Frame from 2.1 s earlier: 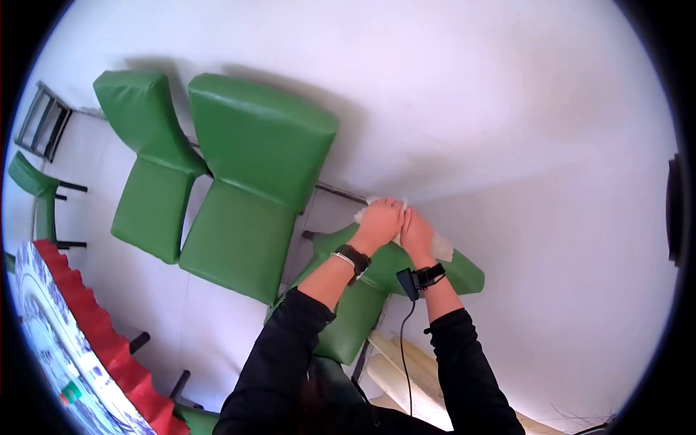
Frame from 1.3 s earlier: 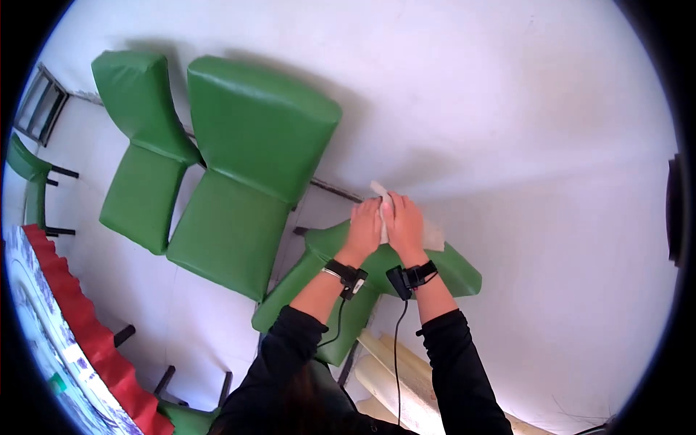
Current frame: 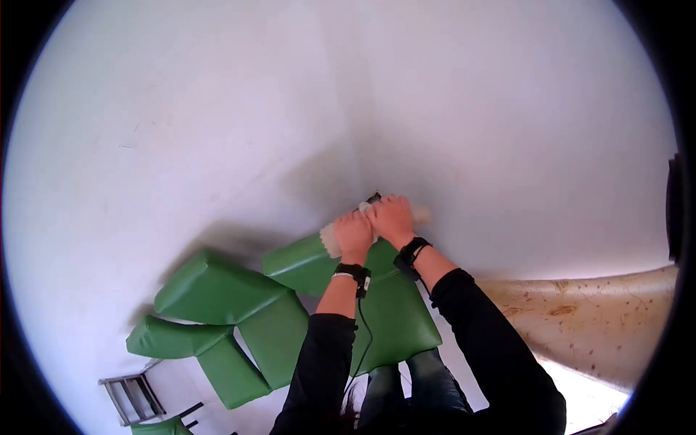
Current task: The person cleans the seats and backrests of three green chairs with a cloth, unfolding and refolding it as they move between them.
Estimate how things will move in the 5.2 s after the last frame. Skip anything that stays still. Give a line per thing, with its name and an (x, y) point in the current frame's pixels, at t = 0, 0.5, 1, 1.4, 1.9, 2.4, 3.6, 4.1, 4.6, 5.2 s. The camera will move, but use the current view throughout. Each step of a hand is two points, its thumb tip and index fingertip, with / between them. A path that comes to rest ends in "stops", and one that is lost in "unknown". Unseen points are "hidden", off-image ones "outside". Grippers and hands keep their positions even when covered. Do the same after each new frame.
beige cleaning cloth: (368, 221) (292, 247) (304, 243) (377, 211) (376, 225) (388, 243) (377, 242) (359, 235) (344, 256) (352, 275)
left hand: (363, 215)/(359, 221) (284, 247)/(281, 250) (292, 243)/(287, 247) (385, 198)/(378, 202) (399, 233)/(394, 234) (398, 250)/(397, 248) (364, 255)/(363, 245) (343, 251)/(345, 237) (322, 272)/(319, 262) (331, 296)/(333, 291)
right hand: (372, 210)/(380, 211) (289, 246)/(299, 249) (306, 243)/(309, 246) (388, 203)/(386, 209) (391, 237)/(391, 235) (388, 248)/(388, 240) (383, 248)/(391, 235) (370, 241)/(359, 237) (368, 252)/(356, 253) (373, 275)/(369, 274)

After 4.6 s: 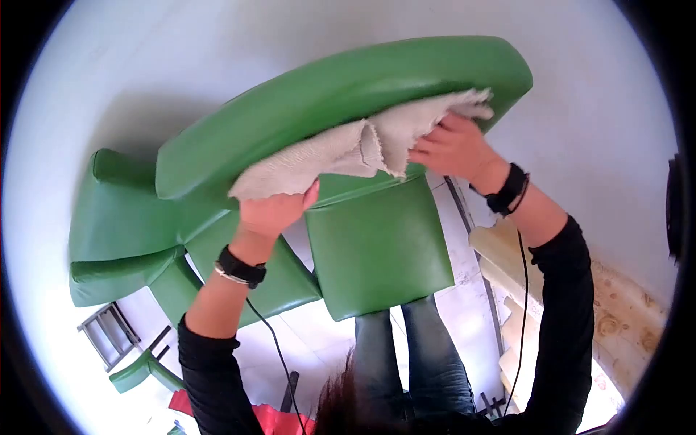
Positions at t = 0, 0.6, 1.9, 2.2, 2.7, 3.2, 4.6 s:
beige cleaning cloth: (364, 147) (357, 182) (352, 198) (354, 206) (366, 232) (351, 215) (309, 191)
left hand: (310, 175)/(306, 155) (317, 213)/(322, 205) (338, 211)/(342, 198) (350, 225)/(349, 205) (363, 255)/(360, 238) (353, 239)/(345, 218) (301, 213)/(299, 194)
right hand: (417, 147)/(392, 145) (391, 188)/(385, 185) (372, 203)/(368, 194) (367, 218)/(358, 198) (378, 248)/(370, 228) (362, 230)/(354, 210) (344, 196)/(332, 190)

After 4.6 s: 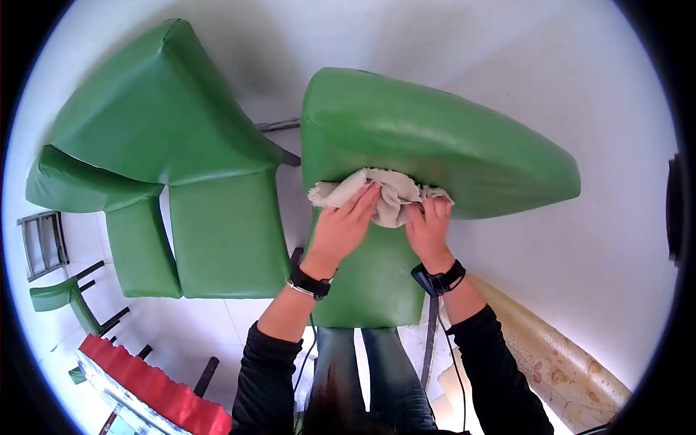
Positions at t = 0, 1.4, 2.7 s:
beige cleaning cloth: (383, 195) (372, 196) (368, 221)
left hand: (364, 211)/(374, 193) (347, 208)/(354, 196) (346, 238)/(356, 212)
right hand: (411, 213)/(408, 203) (384, 208)/(379, 200) (382, 235)/(381, 214)

